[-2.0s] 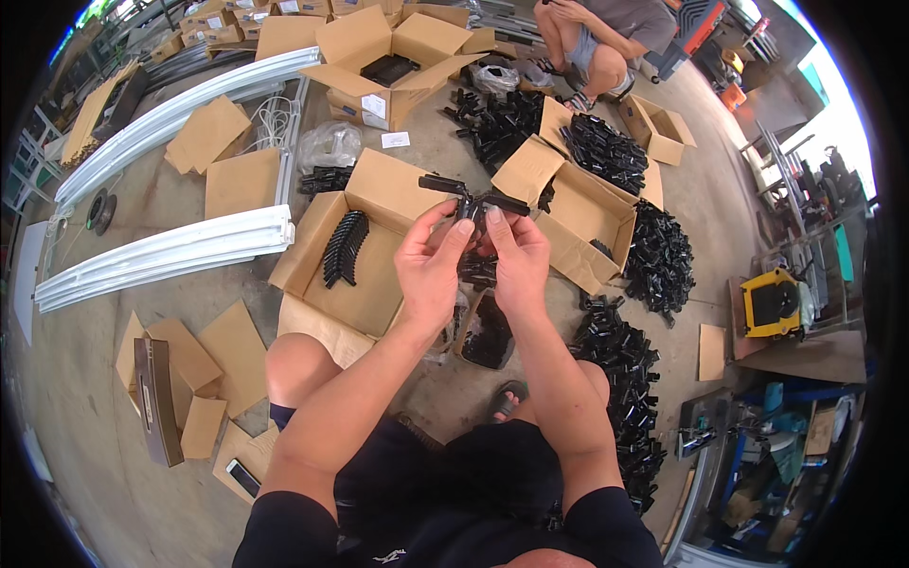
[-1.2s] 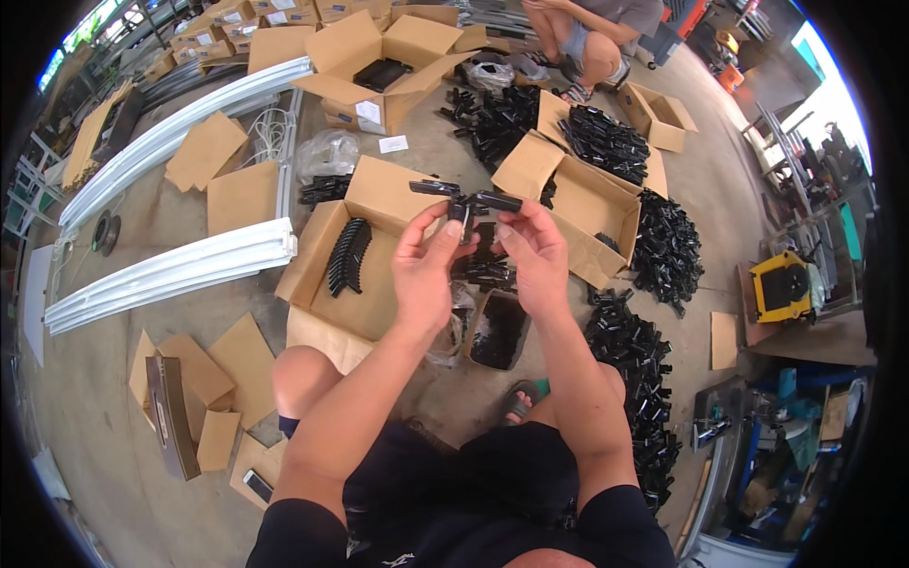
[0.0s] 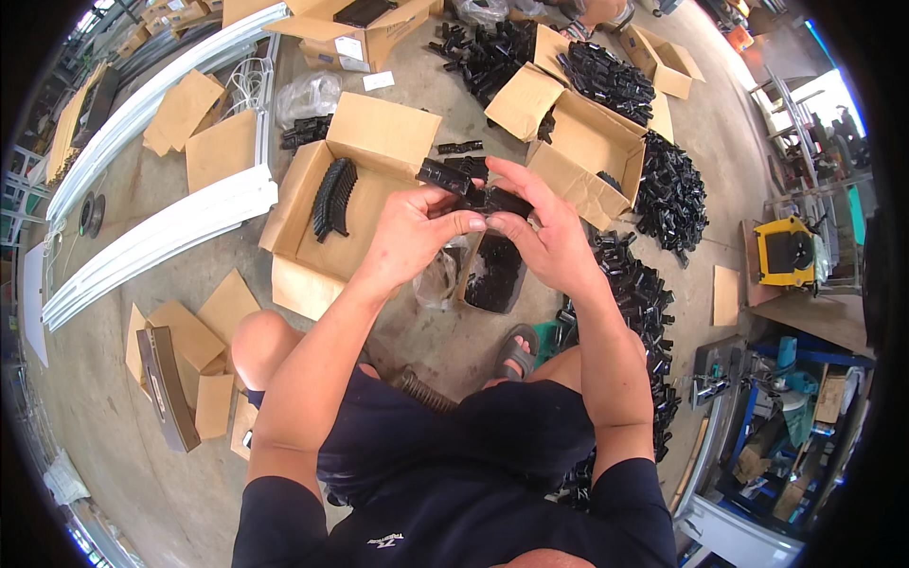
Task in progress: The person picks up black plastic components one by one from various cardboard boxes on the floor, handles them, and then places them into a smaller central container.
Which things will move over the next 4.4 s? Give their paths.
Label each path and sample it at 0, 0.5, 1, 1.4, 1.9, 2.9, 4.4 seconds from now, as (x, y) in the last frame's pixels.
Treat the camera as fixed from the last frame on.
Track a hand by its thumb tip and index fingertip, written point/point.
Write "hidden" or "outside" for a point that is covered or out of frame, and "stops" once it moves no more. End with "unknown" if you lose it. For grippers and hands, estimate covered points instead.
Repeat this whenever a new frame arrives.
black multi-arm pipe joint assembly: (473, 192) (418, 156) (411, 177) (434, 184) (464, 190) (474, 362) (496, 199)
black pipe joint half-shell: hidden hidden hidden (500, 156) (511, 210) hidden hidden
left hand: (475, 219)/(479, 189) (415, 159)/(424, 145) (399, 172)/(413, 168) (412, 165)/(431, 157) (469, 207)/(475, 177) (455, 374)/(514, 340) (491, 224)/(490, 190)
right hand: (497, 221)/(496, 163) (497, 191)/(500, 187) (488, 214)/(491, 211) (507, 147)/(502, 152) (489, 222)/(502, 194) (526, 350)/(461, 301) (491, 206)/(499, 169)

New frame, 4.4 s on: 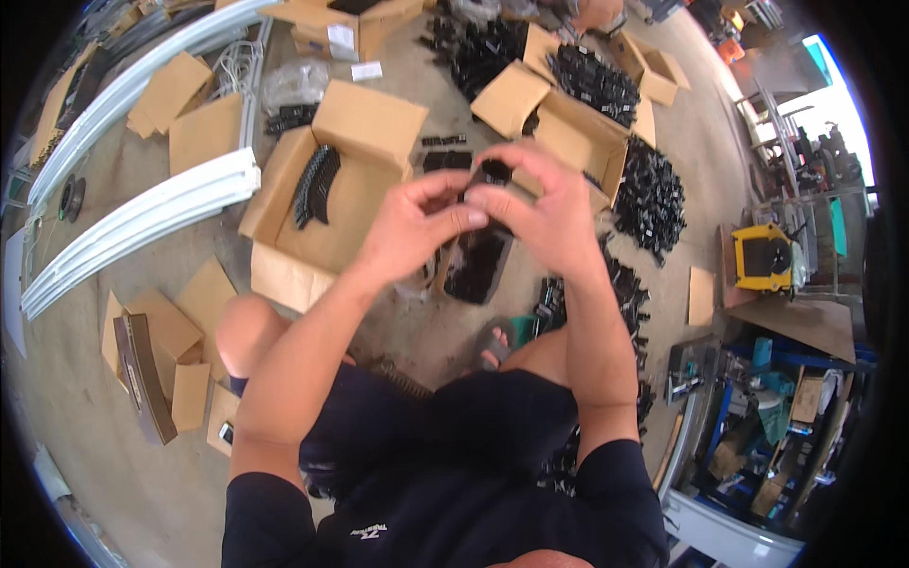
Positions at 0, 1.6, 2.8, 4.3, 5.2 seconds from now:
black multi-arm pipe joint assembly: (484, 189) (431, 201) (450, 224) (439, 216) (446, 218)
left hand: (478, 213)/(477, 181) (425, 186)/(435, 178) (441, 244)/(439, 214) (435, 236)/(428, 211) (453, 240)/(453, 218)
right hand: (481, 195)/(490, 159) (454, 266)/(452, 255) (480, 212)/(479, 202) (452, 226)/(447, 209) (467, 225)/(455, 195)

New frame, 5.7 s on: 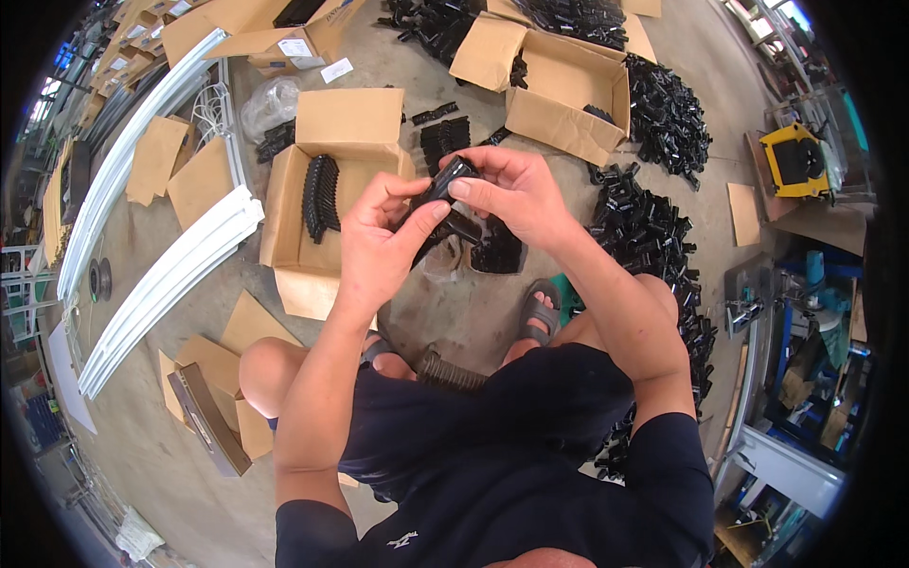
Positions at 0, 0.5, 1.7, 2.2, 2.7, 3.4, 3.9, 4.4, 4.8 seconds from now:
black multi-arm pipe joint assembly: (446, 203) (388, 184) (347, 169) (387, 168) (403, 165) (408, 154) (412, 151) stops
left hand: (439, 206)/(429, 187) (359, 159)/(368, 158) (320, 150)/(328, 155) (358, 147)/(363, 154) (381, 151)/(378, 150) (395, 153)/(386, 145) stops
right hand: (456, 188)/(446, 166) (471, 168)/(473, 172) (429, 210)/(427, 205) (453, 135)/(453, 126) (431, 147)/(423, 138) (426, 144)/(422, 136) (429, 148)/(433, 147) (433, 151)/(437, 146) (436, 148)/(441, 144)

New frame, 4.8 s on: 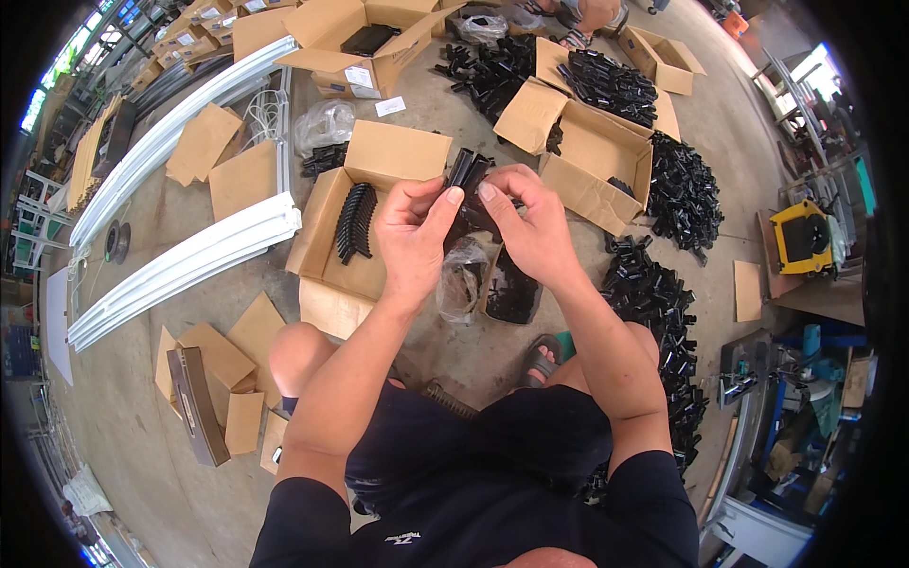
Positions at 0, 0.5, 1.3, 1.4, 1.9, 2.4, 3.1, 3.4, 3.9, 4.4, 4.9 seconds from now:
black multi-arm pipe joint assembly: (466, 193) (467, 192) (463, 193) (464, 193) (449, 197) (476, 181) (498, 197) (500, 205) (505, 213) (511, 213) (519, 224)
left hand: (454, 194)/(446, 185) (455, 193)/(448, 185) (450, 194)/(444, 185) (451, 195)/(446, 186) (431, 178)/(430, 180) (442, 171)/(462, 160) (487, 212)/(486, 178) (495, 212)/(497, 189) (495, 238)/(500, 212) (506, 239)/(511, 212) (514, 236)/(521, 212)
right hand: (483, 197)/(487, 195) (484, 196)/(488, 194) (479, 200)/(485, 195) (481, 200)/(487, 196) (475, 203)/(467, 192) (508, 181)/(499, 169) (527, 183)/(508, 195) (512, 198)/(512, 191) (505, 220)/(508, 203) (511, 221)/(507, 202) (517, 217)/(510, 196)

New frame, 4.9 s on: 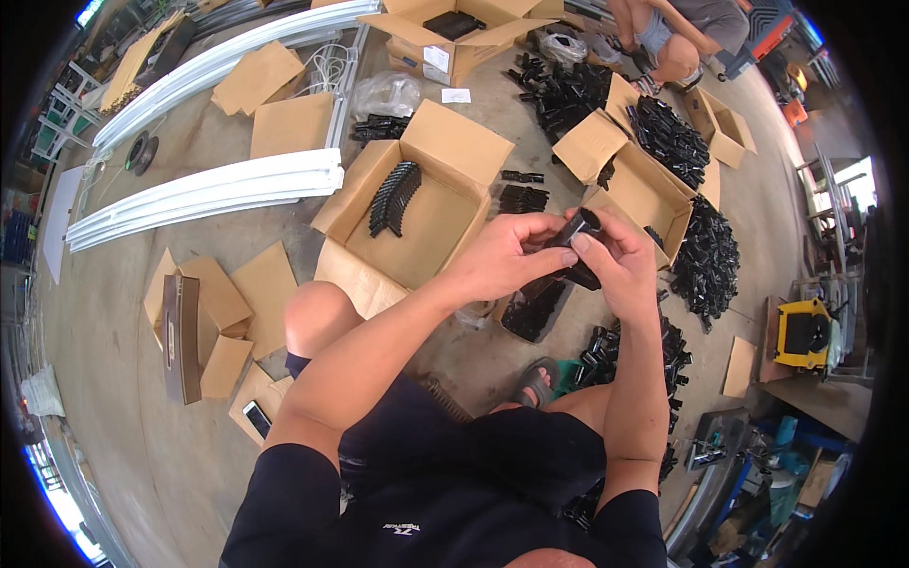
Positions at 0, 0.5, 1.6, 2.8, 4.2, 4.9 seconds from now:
black multi-arm pipe joint assembly: (574, 247) (553, 239) (490, 200) (522, 226) (543, 216) (475, 173)
left hand: (568, 257)/(577, 236) (552, 232)/(559, 219) (486, 215)/(480, 191) (516, 236)/(504, 222) (537, 219)/(530, 201) (466, 147)/(463, 144)
right hand: (576, 240)/(572, 218) (585, 210)/(569, 201) (541, 265)/(540, 266) (529, 237)/(525, 217) (551, 206)/(546, 193) (483, 288)/(484, 287)

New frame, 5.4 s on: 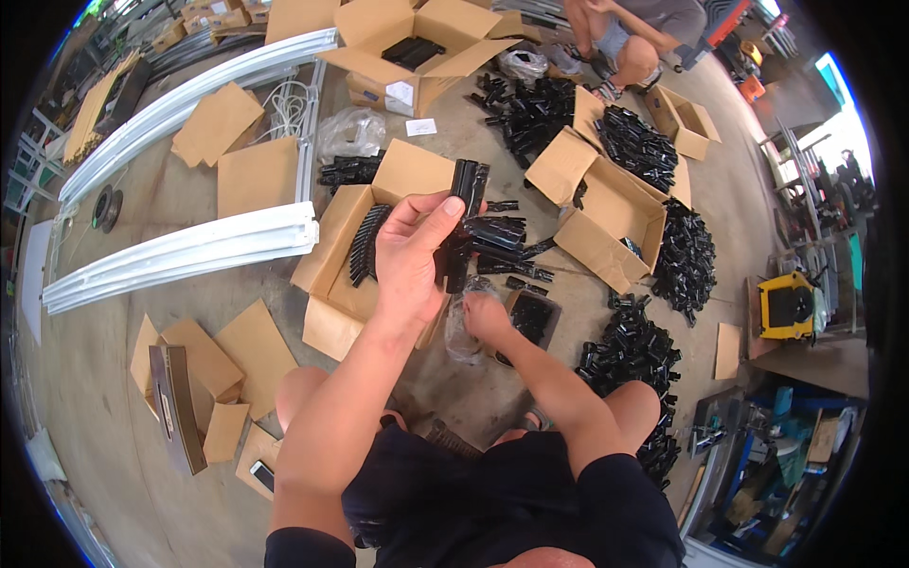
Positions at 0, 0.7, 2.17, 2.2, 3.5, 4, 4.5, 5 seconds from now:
black multi-arm pipe joint assembly: (467, 224) (540, 268) (525, 264) (521, 262) (540, 259) (535, 256) (527, 254) (528, 259)
left hand: (454, 203)/(453, 197) (535, 258)/(528, 246) (523, 261)/(515, 245) (522, 260)/(513, 244) (537, 260)/(531, 246) (531, 259)/(526, 245) (525, 257)/(517, 245) (524, 259)/(516, 246)
right hand: (471, 312)/(469, 306) (579, 253)/(576, 239) (545, 255)/(537, 252) (542, 256)/(535, 252) (558, 262)/(557, 258) (553, 261)/(551, 257) (542, 260)/(540, 257) (543, 263)/(543, 259)

